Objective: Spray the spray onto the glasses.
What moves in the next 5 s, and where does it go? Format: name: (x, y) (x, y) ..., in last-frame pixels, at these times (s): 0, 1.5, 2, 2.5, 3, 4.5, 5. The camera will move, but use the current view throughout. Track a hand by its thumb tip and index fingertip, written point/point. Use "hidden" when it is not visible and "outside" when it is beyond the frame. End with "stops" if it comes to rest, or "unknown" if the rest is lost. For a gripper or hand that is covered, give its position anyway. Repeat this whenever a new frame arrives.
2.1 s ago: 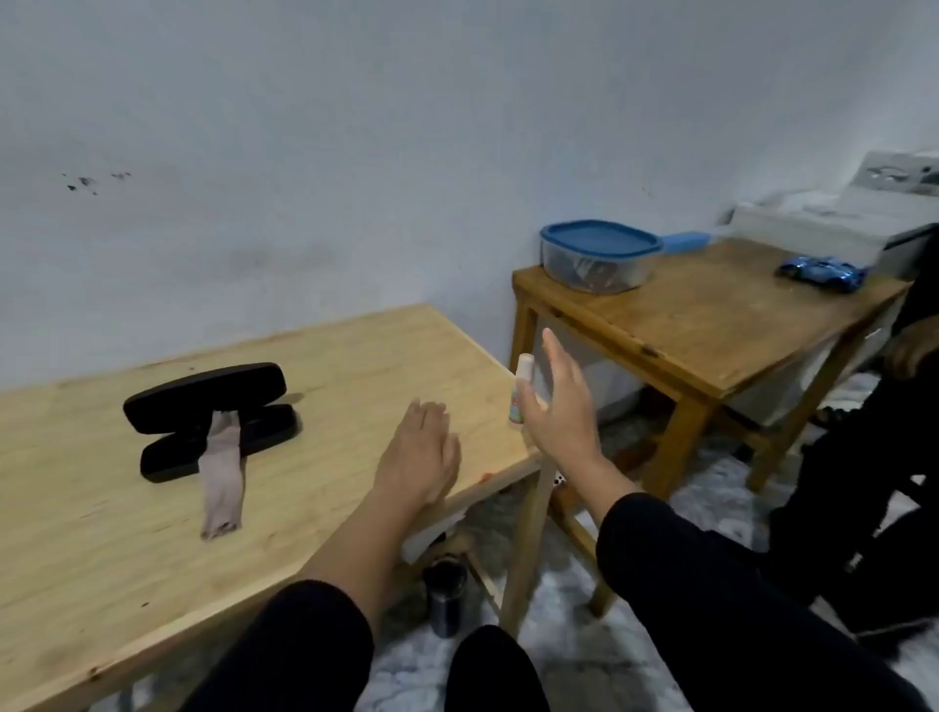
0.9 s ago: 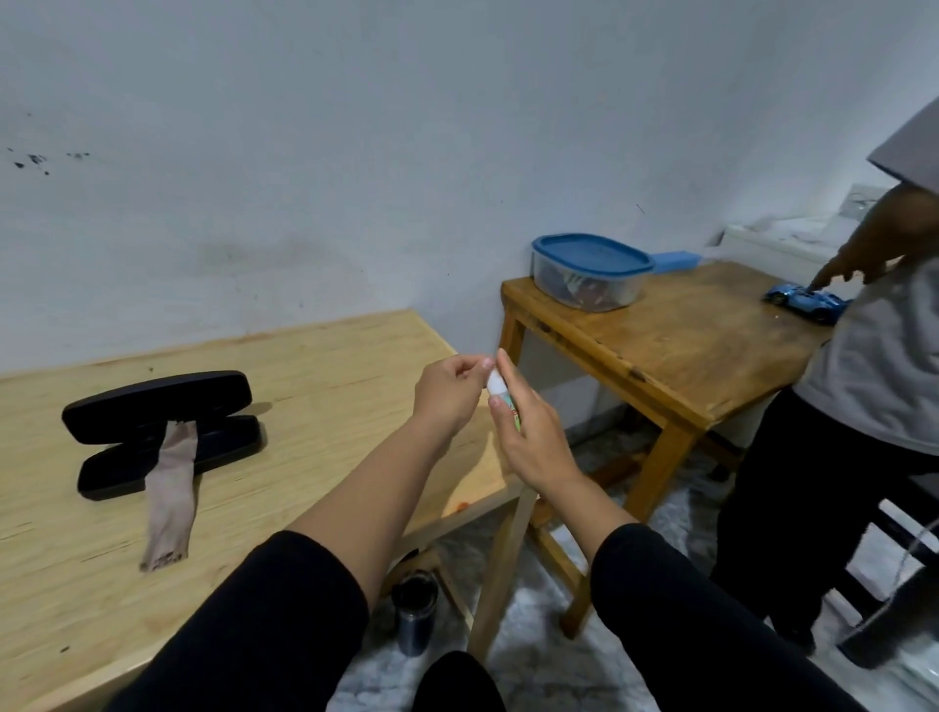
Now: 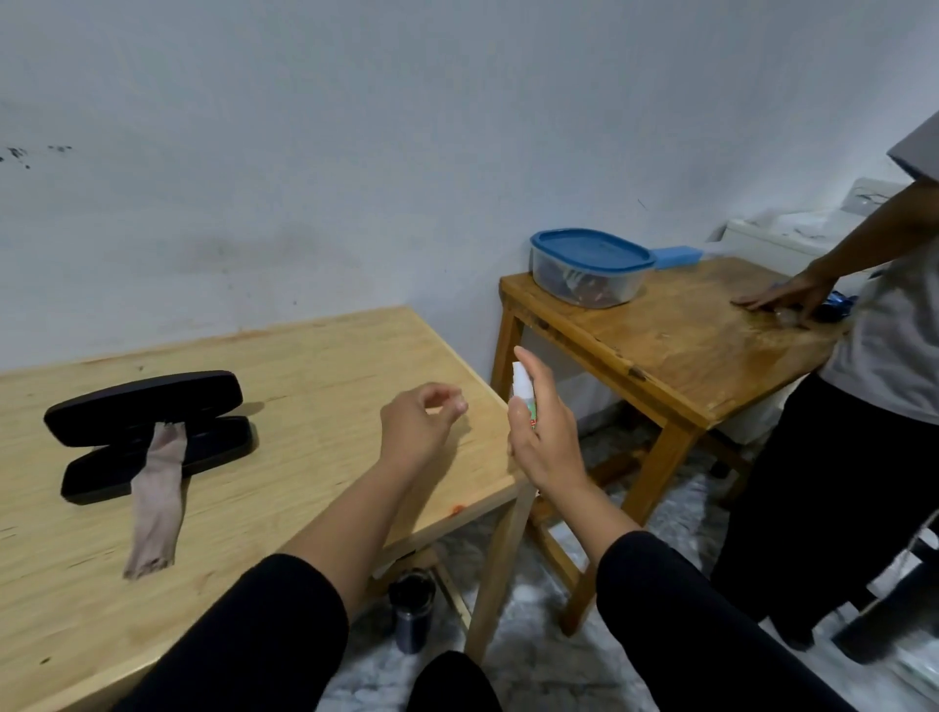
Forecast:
small white spray bottle: (524, 393) (286, 347) outside outside outside outside outside
left hand: (464, 398)/(464, 394) (146, 405)/(135, 412) outside outside outside outside outside
right hand: (510, 393)/(511, 346) (276, 344)/(268, 298) outside outside outside outside outside

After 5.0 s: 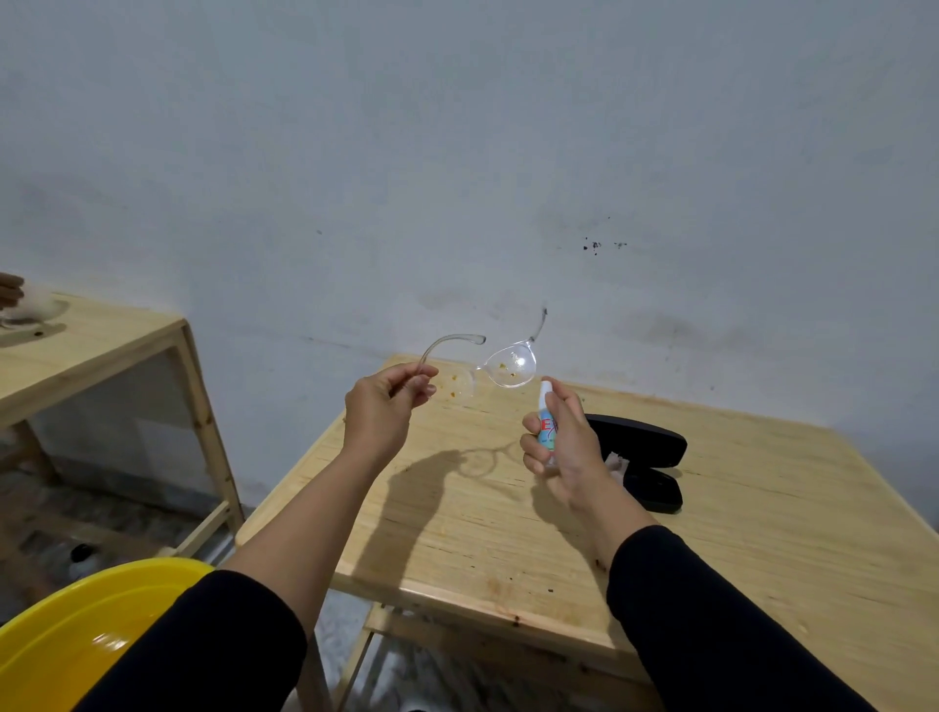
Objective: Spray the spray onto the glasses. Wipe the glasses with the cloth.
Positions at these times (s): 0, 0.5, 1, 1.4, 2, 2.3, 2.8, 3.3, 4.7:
small white spray bottle: (546, 421) (490, 443) (522, 433) (602, 425) outside outside outside outside outside
clear-framed glasses: (478, 370) (489, 373) (480, 372) (530, 377) (777, 441) (835, 471) (833, 470) (726, 410) (535, 406)
pinkish-beige cleaning cloth: (615, 467) (615, 467) (615, 467) (615, 467) (615, 467) (615, 467) (615, 467) (615, 467) (648, 510)
left hand: (418, 377)/(433, 372) (428, 375)/(444, 371) (417, 372)/(433, 365) (456, 369)/(473, 364) (676, 413)/(691, 407) (728, 433)/(741, 426) (724, 433)/(733, 424) (635, 386)/(648, 380) (474, 397)/(484, 391)
right hand: (546, 396)/(539, 382) (481, 417)/(474, 400) (518, 417)/(512, 394) (607, 392)/(617, 365) outside outside outside (906, 513)/(924, 484) (602, 506)/(598, 475)

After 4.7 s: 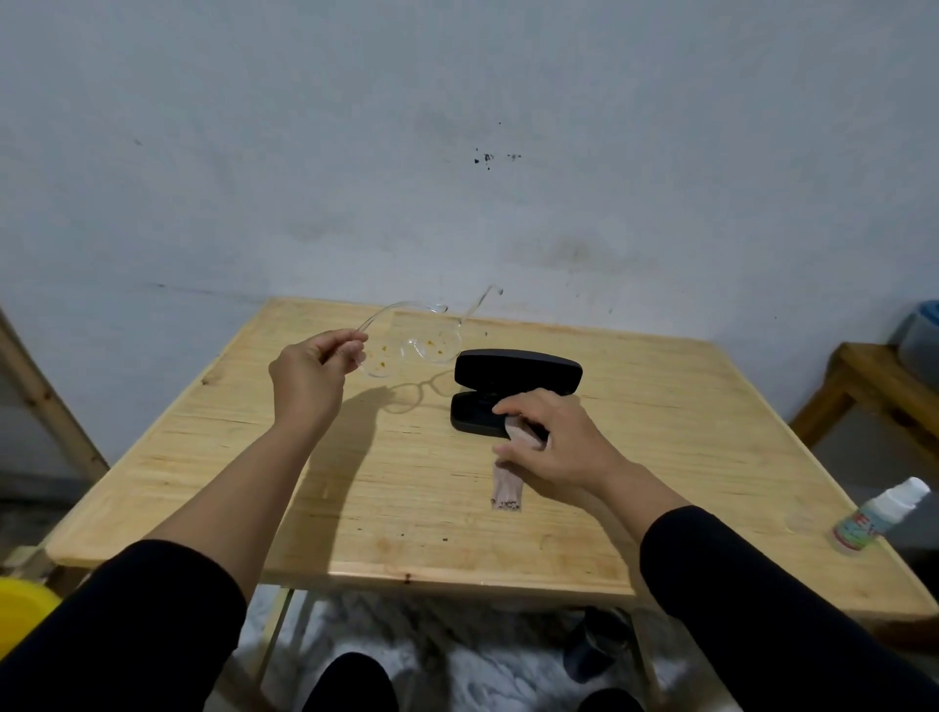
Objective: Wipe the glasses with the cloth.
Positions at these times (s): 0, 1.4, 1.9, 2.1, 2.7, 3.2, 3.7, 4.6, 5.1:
clear-framed glasses: (411, 346) (498, 400) (495, 394) (491, 393) (494, 392) (469, 385) (506, 393) (477, 380) (507, 393)
pinkish-beige cleaning cloth: (512, 464) (531, 394) (522, 393) (521, 399) (513, 405) (509, 424) (536, 389) (524, 404) (527, 394)
left hand: (350, 341)/(362, 333) (428, 391)/(441, 384) (428, 383)/(440, 376) (423, 382)/(439, 375) (429, 376)/(445, 369) (403, 364)/(418, 359) (433, 386)/(452, 380) (407, 365)/(426, 362) (436, 389)/(456, 379)
right hand: (496, 444)/(494, 411) (533, 381)/(536, 373) (532, 390)/(530, 383) (537, 395)/(527, 385) (521, 397)/(515, 381) (517, 410)/(498, 412) (557, 379)/(559, 368) (529, 395)/(521, 387) (530, 376)/(536, 373)

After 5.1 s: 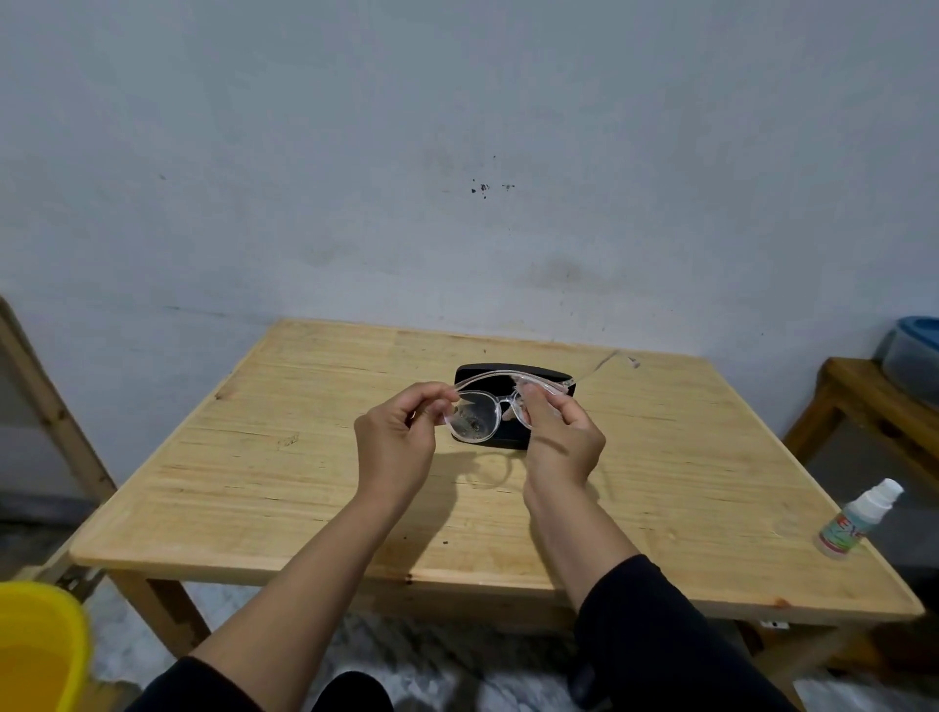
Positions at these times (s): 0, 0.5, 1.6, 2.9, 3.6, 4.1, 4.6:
clear-framed glasses: (503, 402) (476, 403) (479, 398) (452, 376) (491, 372) (479, 372) (480, 385)
pinkish-beige cleaning cloth: (522, 404) (505, 438) (495, 427) (468, 423) (464, 391) (440, 410) (450, 410)
left hand: (437, 399)/(455, 389) (412, 386)/(430, 380) (412, 384)/(429, 378) (386, 381)/(401, 370) (430, 397)/(441, 389) (417, 396)/(427, 386) (415, 399)/(426, 392)
right hand: (525, 387)/(530, 384) (511, 419)/(494, 423) (503, 411)/(496, 406) (485, 423)/(476, 411) (465, 384)/(468, 369) (435, 398)/(422, 391) (457, 398)/(448, 385)

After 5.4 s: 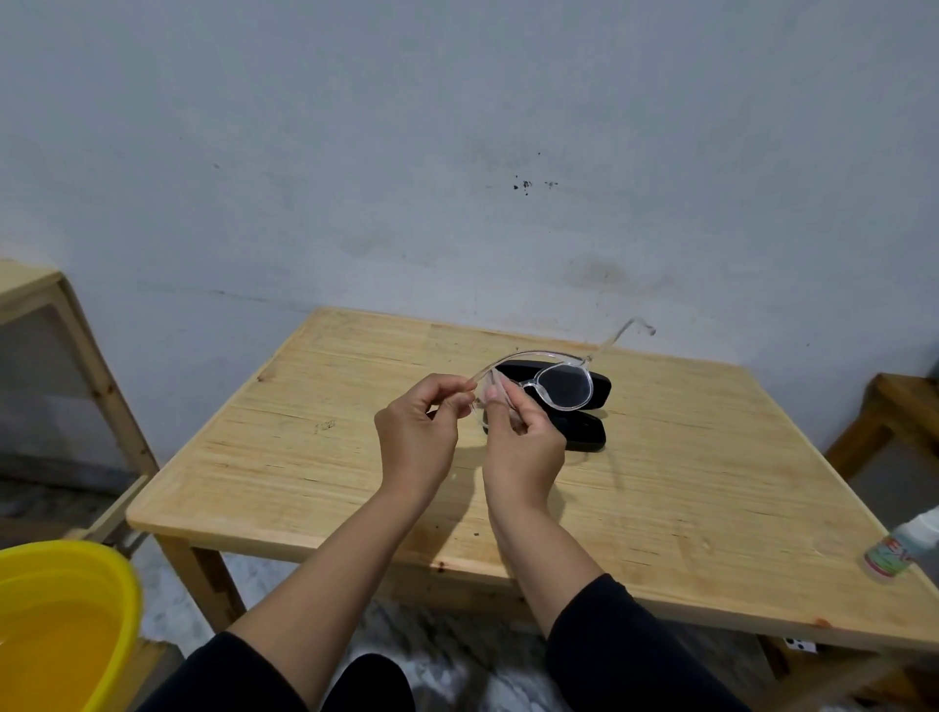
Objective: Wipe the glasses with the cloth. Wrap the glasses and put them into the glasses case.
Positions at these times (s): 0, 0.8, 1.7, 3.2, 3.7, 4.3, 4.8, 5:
clear-framed glasses: (528, 385) (501, 369) (516, 386) (396, 358) (310, 409) (325, 418) stops
pinkish-beige cleaning cloth: (493, 393) (468, 394) (461, 397) (436, 425) (423, 455) (446, 452) (486, 418) (511, 413)
left hand: (463, 392)/(475, 386) (436, 377)/(446, 370) (447, 379)/(458, 370) (322, 365)/(328, 356) (233, 422)/(244, 409) (246, 443)/(262, 417) (413, 416)/(416, 397) (500, 417)/(499, 394)
right hand: (490, 384)/(493, 367) (481, 390)/(477, 388) (455, 402)/(448, 407) (459, 420)/(444, 416) (447, 450)/(430, 445) (474, 441)/(469, 432) (510, 402)/(501, 397) (537, 398)/(529, 394)

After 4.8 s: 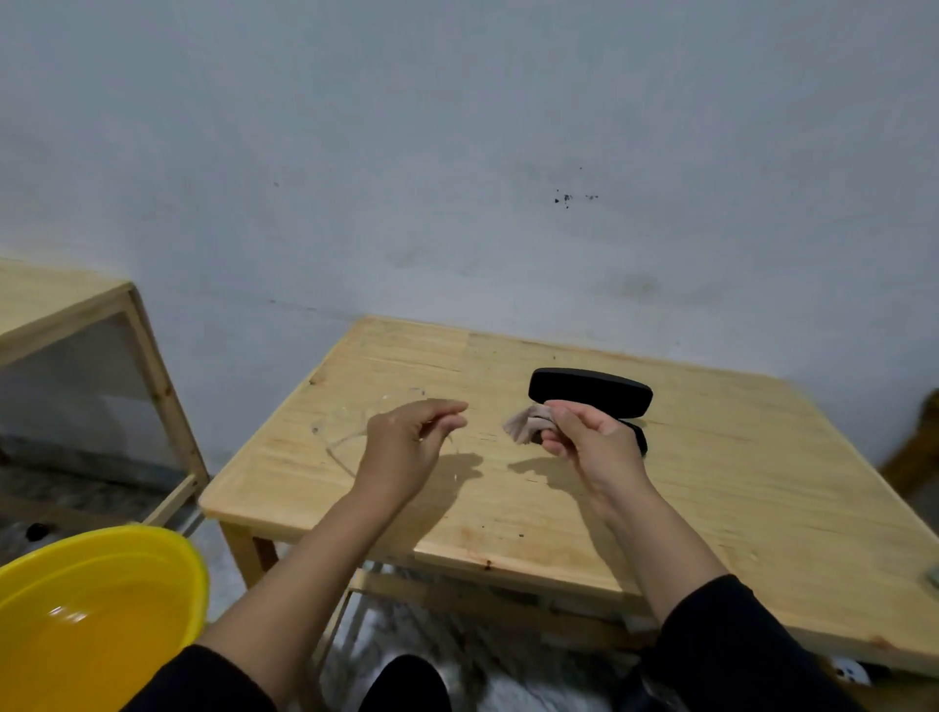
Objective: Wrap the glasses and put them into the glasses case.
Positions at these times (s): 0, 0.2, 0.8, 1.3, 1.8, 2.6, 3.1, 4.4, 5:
pinkish-beige cleaning cloth: (530, 423) (557, 418) (567, 430) (589, 422) (605, 429) (584, 411) (610, 389) (579, 521) (566, 531)
left hand: (461, 419)/(463, 401) (544, 422)/(543, 400) (550, 387)/(549, 388) (583, 393)/(570, 384) (585, 385)/(593, 377) (540, 366)/(542, 345) (542, 324)/(543, 313) (544, 479)/(547, 465) (451, 443)/(454, 434)
right hand: (554, 408)/(544, 403) (580, 404)/(573, 400) (577, 418)/(578, 413) (603, 399)/(598, 401) (613, 389)/(609, 389) (639, 397)/(639, 389) (685, 361)/(683, 351) (605, 488)/(600, 468) (530, 438)/(515, 428)

